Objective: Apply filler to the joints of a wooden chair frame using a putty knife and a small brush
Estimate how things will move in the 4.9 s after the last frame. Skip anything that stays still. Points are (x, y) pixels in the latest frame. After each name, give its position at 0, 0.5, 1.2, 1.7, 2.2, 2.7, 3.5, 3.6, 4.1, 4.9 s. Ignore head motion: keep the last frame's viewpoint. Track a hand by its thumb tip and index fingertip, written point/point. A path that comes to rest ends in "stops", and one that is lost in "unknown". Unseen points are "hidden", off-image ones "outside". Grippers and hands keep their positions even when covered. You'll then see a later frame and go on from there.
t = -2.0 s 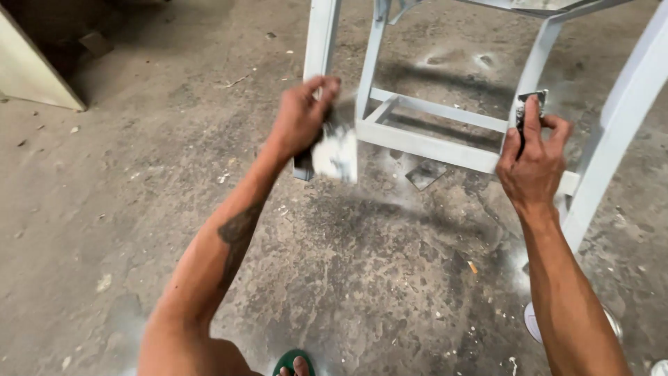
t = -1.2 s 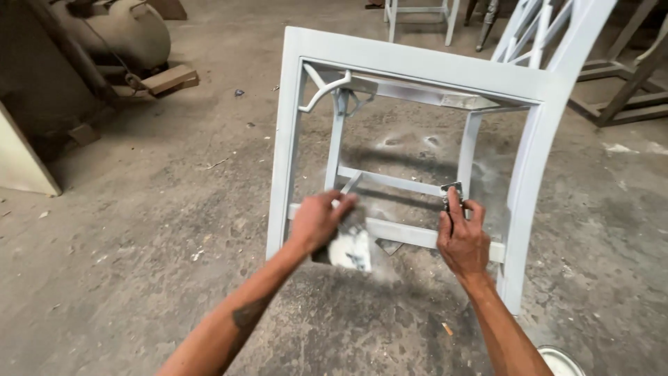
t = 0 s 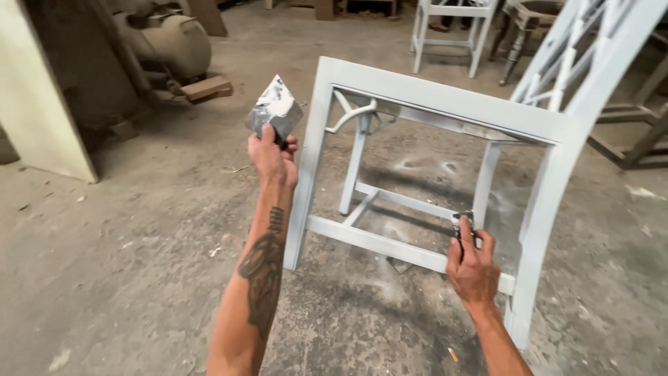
white lattice-back wooden chair: (459, 115) (465, 125) (463, 134) (462, 136) (453, 135) (457, 144) (458, 153) (457, 158) (436, 223) (460, 205)
wide metal putty blade with filler: (276, 110) (259, 121) (261, 123) (360, 94) (459, 199) (436, 68) (429, 75) (424, 79) (382, 209) (424, 210)
small dark putty knife: (463, 225) (463, 232) (460, 241) (458, 244) (457, 245) (452, 256) (543, 269) (620, 263) (580, 321) (588, 279)
left hand: (266, 125)/(266, 131) (268, 132)/(262, 129) (263, 136)/(271, 134) (342, 106)/(346, 105) (452, 188)/(453, 181) (411, 69)/(402, 87) (405, 80)/(395, 94) (404, 84)/(394, 97) (349, 214)/(350, 225) (397, 210)/(392, 222)
right hand: (456, 242)/(462, 220) (454, 248)/(464, 225) (453, 258)/(460, 236) (450, 261)/(457, 239) (448, 263)/(456, 241) (443, 271)/(451, 249) (517, 279)/(547, 263) (579, 269)/(623, 257) (560, 323)/(581, 315) (576, 280)/(599, 275)

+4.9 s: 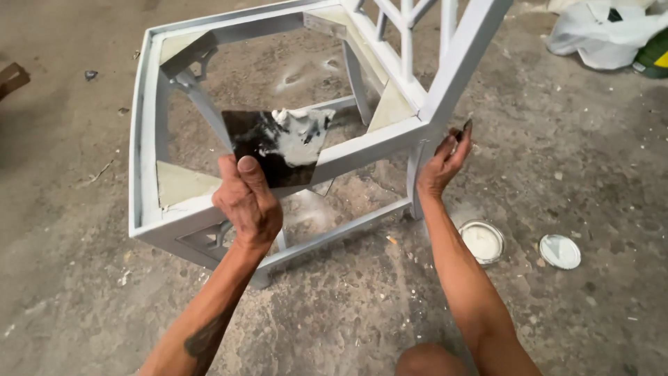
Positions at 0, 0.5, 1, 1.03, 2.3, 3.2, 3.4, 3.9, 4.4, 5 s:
white lattice-back wooden chair: (334, 110) (323, 127) stops
wide metal putty blade with filler: (278, 145) (328, 245) (365, 232) (365, 233) (299, 189) (285, 173) stops
small dark putty knife: (462, 129) (485, 182) (435, 234) (427, 242) (418, 160) (432, 154) (425, 153) (385, 172) (412, 154) (410, 153)
left hand: (243, 162)/(251, 174) (306, 242)/(308, 246) (352, 240)/(352, 225) (352, 242)/(352, 225) (265, 176)/(271, 184) (249, 158)/(249, 176) stops
right hand: (453, 136)/(470, 122) (476, 200)/(495, 179) (438, 259)/(437, 224) (424, 264)/(424, 226) (407, 178)/(422, 156) (418, 172)/(433, 148) (415, 172)/(430, 147) (381, 190)/(388, 164) (403, 176)/(412, 151) (405, 174)/(411, 153)

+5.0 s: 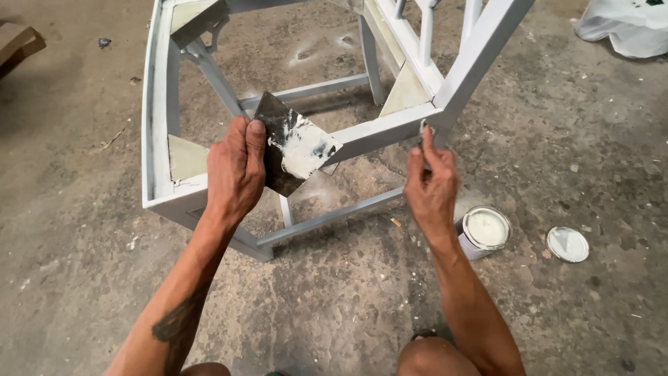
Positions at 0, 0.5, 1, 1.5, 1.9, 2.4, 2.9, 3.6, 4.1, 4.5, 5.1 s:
wide metal putty blade with filler: (294, 144) (290, 141) (293, 142) (297, 143) (290, 144) (290, 145) (295, 139) (303, 133) (312, 137) (403, 143) (403, 114)
small dark putty knife: (424, 133) (456, 135) (442, 135) (448, 128) (422, 152) (450, 137) (443, 144) (500, 135) (529, 117) (492, 118) (442, 147)
left hand: (257, 123)/(257, 144) (254, 122)/(256, 142) (258, 124)/(258, 143) (260, 122)/(260, 142) (253, 125)/(255, 142) (255, 126)/(256, 145) (262, 122)/(260, 140) (268, 105)/(255, 137) (292, 96)/(296, 113) (381, 112)/(381, 101) (363, 78)/(353, 67)
right hand: (417, 155)/(425, 133) (451, 155)/(461, 131) (428, 154)/(442, 131) (438, 148)/(449, 124) (421, 173)/(428, 148) (444, 158)/(454, 136) (436, 174)/(446, 150) (492, 157)/(507, 126) (517, 148)/(535, 109) (501, 160)/(497, 110) (451, 170)/(442, 123)

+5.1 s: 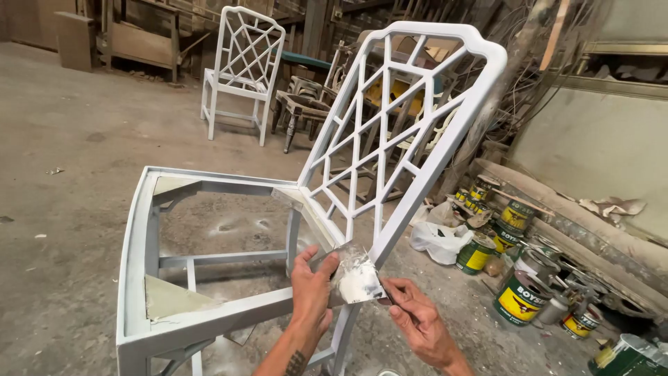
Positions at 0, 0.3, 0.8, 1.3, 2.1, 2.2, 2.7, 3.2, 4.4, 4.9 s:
white lattice-back wooden chair: (308, 228) (308, 228) (308, 228) (308, 228) (308, 228) (308, 228) (308, 228) (308, 228) (287, 241) (285, 241)
wide metal putty blade with filler: (355, 277) (353, 283) (344, 293) (342, 307) (327, 295) (328, 297) (334, 291) (278, 240) (284, 291) (288, 290)
small dark putty knife: (384, 296) (383, 297) (375, 305) (383, 305) (379, 302) (376, 302) (360, 323) (366, 350) hidden hidden
left hand: (335, 253)/(321, 246) (337, 256)/(337, 255) (340, 271)/(339, 265) (334, 283)/(335, 276) (323, 279)/(324, 271) (326, 281)/(328, 274) (331, 282)/(334, 272) (267, 220)/(274, 225) (274, 297)/(258, 306) (272, 297)/(258, 303)
right hand: (392, 309)/(381, 282) (389, 313)/(377, 286) (382, 324)/(366, 301) (387, 325)/(367, 303) (385, 325)/(377, 299) (382, 327)/(373, 301) (363, 350)/(351, 328) (374, 364)/(366, 344) (372, 270)/(368, 264) (361, 267)/(361, 260)

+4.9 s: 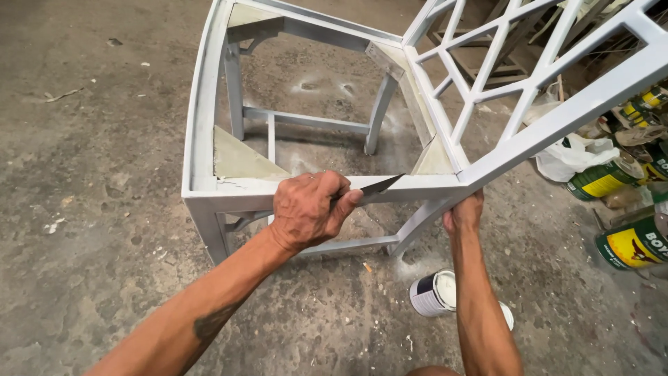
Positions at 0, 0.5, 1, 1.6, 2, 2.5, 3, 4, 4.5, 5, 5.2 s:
white lattice-back wooden chair: (381, 120) (387, 135) (387, 148) (448, 141) (441, 133) (429, 122) (409, 95) (409, 77) stops
wide metal putty blade with filler: (378, 188) (307, 130) (239, 35) (307, 237) (469, 287) (335, 227) (281, 165) (193, 34) (154, 32) (189, 34) (200, 41)
small dark putty knife: hidden hidden (400, 216) (530, 141) (526, 78) (540, 110) (548, 146) outside outside outside outside
left hand: (357, 191)/(339, 193) (267, 106)/(269, 120) (187, 11)/(193, 16) (275, 197)/(271, 199) (475, 284)/(430, 263) (348, 208)/(319, 191) (303, 134)/(280, 129) (144, 36)/(157, 50) (161, 41)/(159, 27) (244, 47)/(198, 24) (250, 53)/(214, 35)
right hand: (467, 170)/(470, 161) (452, 198)/(466, 187) (393, 228)/(397, 216) (510, 143)/(515, 147) (508, 84)/(510, 80) (523, 115)/(524, 116) (542, 151)/(540, 144) (529, 36)/outside outside outside outside

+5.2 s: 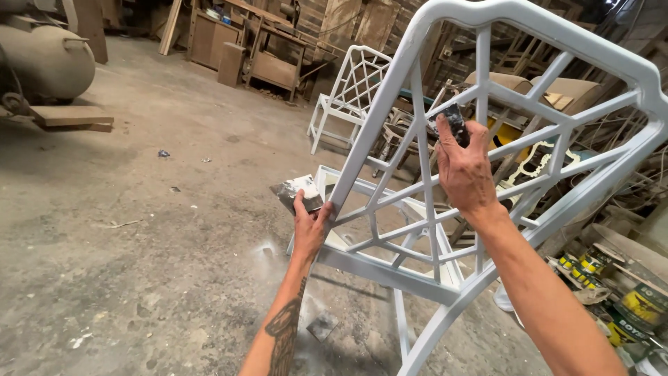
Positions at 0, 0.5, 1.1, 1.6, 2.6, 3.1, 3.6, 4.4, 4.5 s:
small dark putty knife: (448, 124) (458, 126) (475, 112) (486, 116) (460, 132) (450, 125) (487, 112) (485, 104) (485, 102)
right hand: (439, 143)/(438, 115) (448, 146)/(448, 118) (464, 133)/(464, 106) (473, 133)/(476, 108) (441, 142)/(448, 117) (433, 135)/(442, 110) (469, 122)/(480, 99) (472, 128)/(483, 94) (473, 126)/(482, 92)

